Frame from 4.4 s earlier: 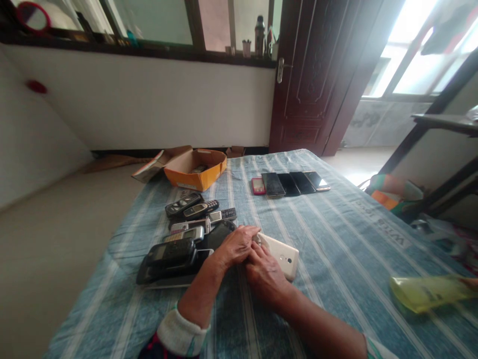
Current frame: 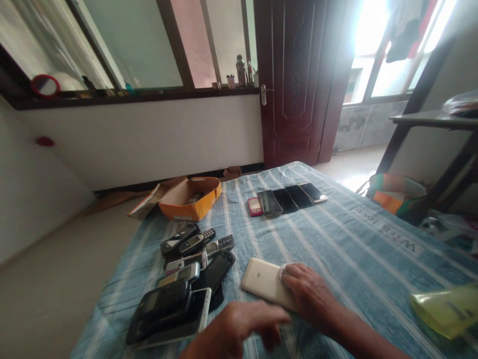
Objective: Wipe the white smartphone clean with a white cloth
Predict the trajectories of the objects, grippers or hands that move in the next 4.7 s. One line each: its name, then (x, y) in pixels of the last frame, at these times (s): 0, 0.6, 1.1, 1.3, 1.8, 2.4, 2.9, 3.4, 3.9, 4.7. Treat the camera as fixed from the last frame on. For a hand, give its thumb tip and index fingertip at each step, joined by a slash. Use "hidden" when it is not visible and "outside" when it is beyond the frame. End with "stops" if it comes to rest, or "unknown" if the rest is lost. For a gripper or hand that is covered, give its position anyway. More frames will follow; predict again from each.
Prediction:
white smartphone: (270, 283) (276, 291) (279, 289) (278, 288) (279, 287) (278, 290) (278, 284) (284, 278) (280, 265) (281, 262)
small white cloth: (285, 271) (272, 265) (262, 259) (276, 263) (287, 268) (257, 259) (295, 269) (306, 263) (306, 263) (308, 267)
right hand: (285, 287)/(282, 290) (265, 265)/(260, 266) (265, 259)/(264, 263) (280, 265)/(278, 271) (292, 269)/(289, 274) (261, 256)/(259, 258) (298, 265)/(295, 272) (303, 255)/(299, 251) (306, 258)/(300, 245) (307, 258)/(302, 247)

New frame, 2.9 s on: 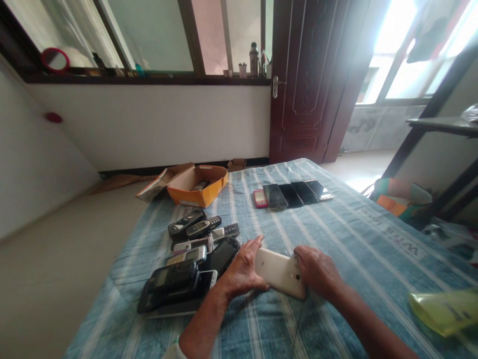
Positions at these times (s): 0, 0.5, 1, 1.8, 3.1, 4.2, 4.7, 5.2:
white smartphone: (280, 272) (286, 267) (283, 255) (283, 252) (284, 251) (285, 253) (292, 253) (290, 248)
small white cloth: (297, 260) (307, 255) (308, 255) (310, 259) (293, 238) (279, 243) (280, 241) (312, 235)
left hand: (268, 289)/(266, 236) (272, 285)/(270, 244) (275, 274)/(267, 241) (281, 271)/(271, 247) (289, 267)/(273, 251) (291, 262)/(271, 231) (296, 267)/(274, 231) (294, 266)/(272, 231)
right hand: (300, 257)/(297, 263) (306, 247)/(302, 243) (308, 250)/(303, 238) (309, 250)/(304, 240) (297, 245)/(288, 239) (282, 247)/(274, 245) (283, 243)/(283, 246) (304, 232)/(301, 231)

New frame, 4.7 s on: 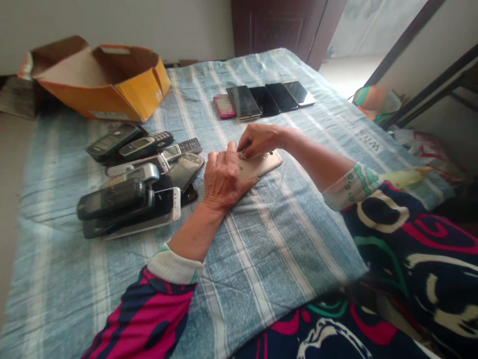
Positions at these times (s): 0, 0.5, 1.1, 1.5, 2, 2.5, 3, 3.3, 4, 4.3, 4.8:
white smartphone: (258, 165) (256, 160) (247, 156) (246, 155) (242, 147) (245, 159) (254, 166) (252, 162) (247, 167) stops
small white cloth: (243, 155) (280, 147) (270, 147) (273, 157) (252, 167) (271, 145) (272, 151) (271, 150) (268, 148) (270, 139) (282, 138)
left hand: (262, 177)/(235, 145) (260, 176)/(233, 144) (252, 173)/(225, 142) (249, 173)/(221, 146) (248, 164)/(213, 145) (249, 177)/(222, 150) (254, 183)/(242, 151) (245, 178)/(236, 147) (237, 178)/(223, 163) stops
right hand: (247, 156)/(247, 160) (271, 143)/(268, 144) (262, 139)/(264, 146) (266, 143)/(264, 147) (249, 147)/(251, 162) (266, 132)/(266, 142) (266, 141)/(266, 151) (266, 138)/(268, 150) (266, 141)/(271, 154) (270, 137)/(268, 146) (281, 131)/(276, 141)

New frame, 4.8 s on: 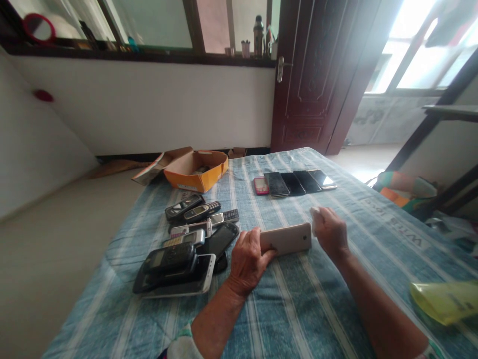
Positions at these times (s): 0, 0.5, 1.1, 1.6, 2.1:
small white cloth: (314, 217) (295, 226) hidden hidden hidden
left hand: (271, 249)/(262, 233) (271, 247)/(263, 233) (270, 243)/(264, 242) stops
right hand: (313, 212)/(309, 219) (299, 226)/(294, 228) (271, 236)/(268, 243) (265, 239)/(266, 246) (283, 229)/(290, 239)

